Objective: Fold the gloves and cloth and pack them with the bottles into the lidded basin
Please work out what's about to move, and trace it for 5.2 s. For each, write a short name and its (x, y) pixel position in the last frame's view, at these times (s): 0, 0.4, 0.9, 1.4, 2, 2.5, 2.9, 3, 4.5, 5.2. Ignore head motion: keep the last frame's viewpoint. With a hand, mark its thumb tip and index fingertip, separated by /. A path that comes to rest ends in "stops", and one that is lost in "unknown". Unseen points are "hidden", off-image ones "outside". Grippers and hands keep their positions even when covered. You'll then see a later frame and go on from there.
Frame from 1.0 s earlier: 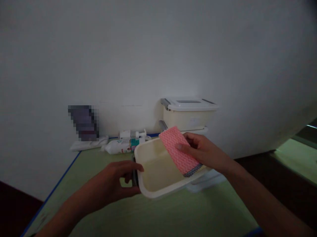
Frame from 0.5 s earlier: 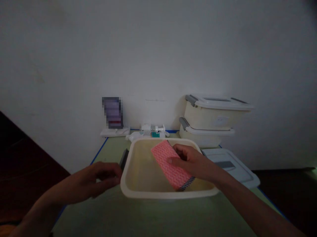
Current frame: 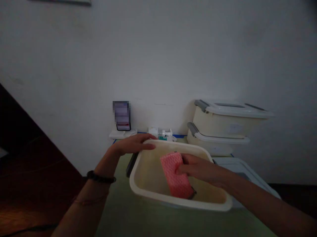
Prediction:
open cream plastic basin: (176, 176) (178, 191) (178, 192) (177, 193) (176, 191) (212, 170) (231, 170) (231, 171) (238, 173) (238, 173)
pink scrubbing cloth: (177, 175) (173, 185) (153, 199) (151, 204) (154, 193) (189, 176) (204, 169) (207, 170) stops
white bottle with teal label: (163, 138) (163, 138) (163, 138) (163, 138) (163, 138) (163, 138) (163, 138) (163, 138) (163, 138) (150, 161)
left hand: (154, 146)/(156, 143) (151, 156)/(142, 164) (151, 159)/(143, 164) (151, 159)/(144, 163) (152, 159)/(153, 158) (185, 142)/(183, 143) (193, 140)/(192, 139) (188, 140)/(189, 139) (143, 149)/(142, 137) (131, 168)/(133, 154)
right hand: (177, 173)/(171, 168) (169, 176)/(161, 170) (151, 189)/(150, 192) (147, 226)/(144, 190) (201, 165)/(199, 164) (249, 153)/(235, 144) (253, 154)/(247, 147) (249, 152)/(244, 144) (155, 173)/(153, 167) (156, 172)/(162, 150)

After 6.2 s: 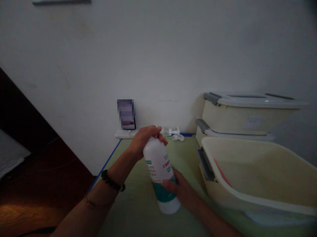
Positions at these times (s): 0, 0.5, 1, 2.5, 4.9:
white bottle with teal label: (161, 174) (163, 163) (160, 168) (189, 159) (195, 157)
left hand: (161, 128)/(157, 137) (174, 133)/(171, 145) (166, 134)/(163, 144) (150, 114)/(164, 102) unknown
right hand: (162, 187)/(157, 171) (159, 189)/(164, 166) (157, 203)/(162, 167) (187, 201)/(189, 159) (187, 166)/(193, 148)

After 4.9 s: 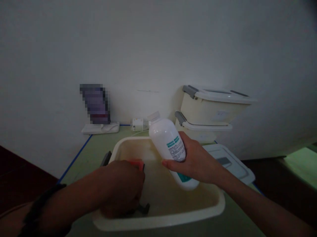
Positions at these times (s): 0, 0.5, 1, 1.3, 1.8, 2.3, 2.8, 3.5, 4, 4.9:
open cream plastic basin: (159, 184) (156, 184) (166, 183) (167, 191) (167, 188) (166, 181) (163, 181) (149, 180) (146, 182) (147, 167)
pink scrubbing cloth: hidden (126, 183) (125, 184) (124, 189) (130, 192) (138, 192) (140, 197) (122, 200) (117, 196) (121, 181)
white bottle with teal label: (172, 151) (169, 158) (164, 160) (167, 164) (163, 171) (160, 168) (157, 171) (145, 170) (139, 168) (155, 169)
right hand: (164, 162)/(171, 143) (163, 174)/(161, 145) (165, 178)/(155, 147) (166, 183)/(155, 153) (164, 189)/(159, 163) (165, 184)/(157, 160) (165, 188)/(153, 158) (146, 191)/(146, 159) (133, 180)/(146, 161) (150, 127)/(151, 126)

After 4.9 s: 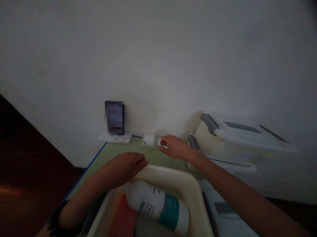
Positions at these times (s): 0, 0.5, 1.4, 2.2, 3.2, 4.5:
open cream plastic basin: (151, 207) (148, 197) outside stops
pink scrubbing cloth: (124, 219) (113, 207) (125, 231) stops
white bottle with teal label: (158, 206) (153, 201) (159, 227) stops
clear pump bottle: (153, 140) (153, 139) (170, 147) (167, 179) (163, 189) (161, 181)
small white plastic clip: (164, 146) (171, 154) (171, 154) hidden hidden hidden
left hand: (148, 161)/(143, 168) (148, 169)/(143, 170) (147, 163)/(152, 132) (153, 207)/(167, 171) (149, 227)/(170, 186) (154, 211)/(171, 171)
right hand: (160, 148)/(161, 145) (160, 145)/(160, 141) (193, 148)/(187, 142) (192, 177)/(184, 160) (173, 197)/(165, 164) (172, 189)/(168, 172)

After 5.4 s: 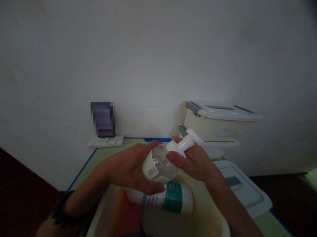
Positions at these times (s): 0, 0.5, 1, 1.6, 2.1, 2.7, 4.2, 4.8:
clear pump bottle: (163, 163) (164, 169) (160, 166) (160, 158) (161, 164) (159, 161) (161, 169) (156, 164)
left hand: (162, 191)/(167, 155) (157, 200)/(168, 164) (157, 197)/(169, 161) (160, 185)/(167, 153) (159, 192)/(168, 156) (159, 181)/(166, 153) (169, 195)/(170, 156) (168, 175)/(165, 147)
right hand: (163, 153)/(169, 156) (166, 165)/(175, 159) (169, 162)/(165, 144) (174, 153)/(159, 134) (176, 163)/(165, 142) (174, 158)/(161, 136) (176, 172)/(164, 146) (168, 156)/(159, 138)

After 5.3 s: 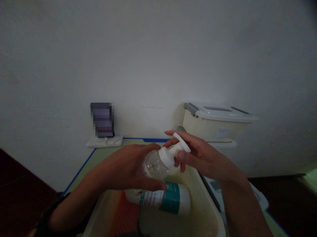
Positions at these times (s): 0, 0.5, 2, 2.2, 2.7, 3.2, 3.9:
clear pump bottle: (156, 167) (153, 171) (143, 194) (143, 199) (142, 219) (139, 209) (148, 187)
left hand: (165, 188)/(164, 157) (162, 196)/(165, 161) (162, 195)/(163, 180) (159, 208)/(160, 190) (149, 192)/(150, 182) (152, 190)/(157, 184) (138, 206)/(156, 169)
right hand: (175, 153)/(166, 136) (167, 154)/(168, 152) (170, 177)/(167, 169) (172, 189)/(176, 183) (182, 233)/(175, 201) (163, 178)/(162, 172) (179, 192)/(167, 171)

